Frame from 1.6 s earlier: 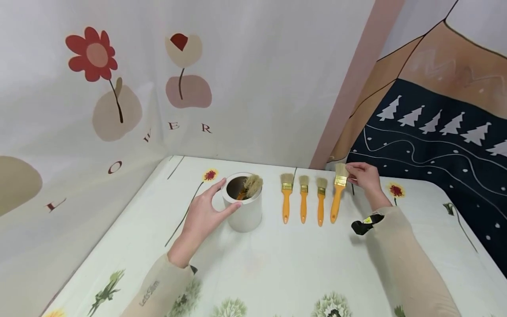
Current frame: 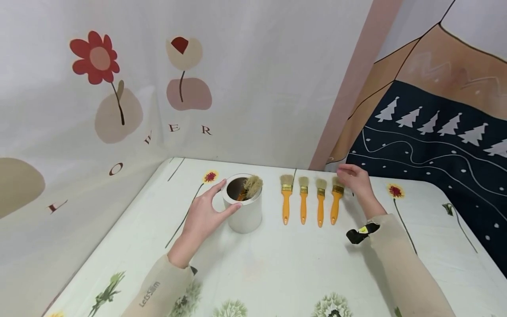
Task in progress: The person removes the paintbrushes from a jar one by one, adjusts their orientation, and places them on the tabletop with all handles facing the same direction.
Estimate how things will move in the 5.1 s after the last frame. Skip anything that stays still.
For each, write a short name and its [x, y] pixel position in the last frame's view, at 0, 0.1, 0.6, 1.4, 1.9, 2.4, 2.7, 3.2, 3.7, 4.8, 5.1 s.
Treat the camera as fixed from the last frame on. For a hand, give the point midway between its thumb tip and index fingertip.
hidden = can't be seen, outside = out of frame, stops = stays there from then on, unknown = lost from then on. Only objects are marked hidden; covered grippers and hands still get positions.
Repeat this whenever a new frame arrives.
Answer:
wide orange-handled paintbrush: [248, 190] [248, 190] [248, 190] [248, 190] [245, 191] [249, 191] [253, 188] [265, 175] [285, 165] [334, 172] [345, 177]
right hand: [331, 168] [329, 169] [309, 173] [254, 186] [248, 193] [253, 179] [263, 168] [282, 154] [304, 140] [348, 146] [358, 151]

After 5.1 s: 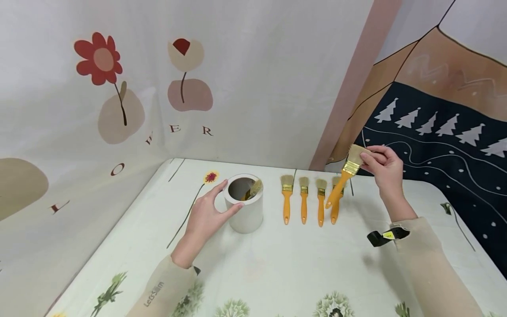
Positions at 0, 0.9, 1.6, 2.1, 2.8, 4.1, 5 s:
wide orange-handled paintbrush: [345, 177] [357, 191] [354, 200] stops
right hand: [358, 151] [367, 166] [357, 177] [355, 180] [359, 181] [345, 190] [308, 186]

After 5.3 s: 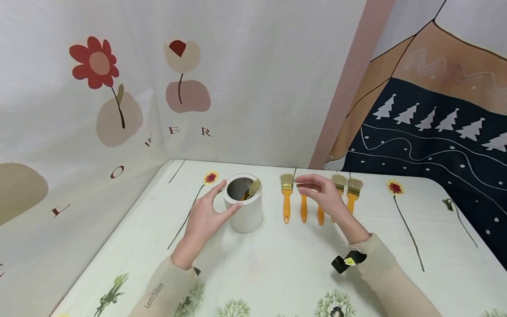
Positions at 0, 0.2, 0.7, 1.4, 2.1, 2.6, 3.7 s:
narrow orange-handled paintbrush: [250, 191] [250, 191] [250, 191] [250, 191] [266, 170] [287, 172] [355, 184]
right hand: [290, 184] [280, 182] [254, 182] [250, 183] [279, 146] [300, 139] [367, 156]

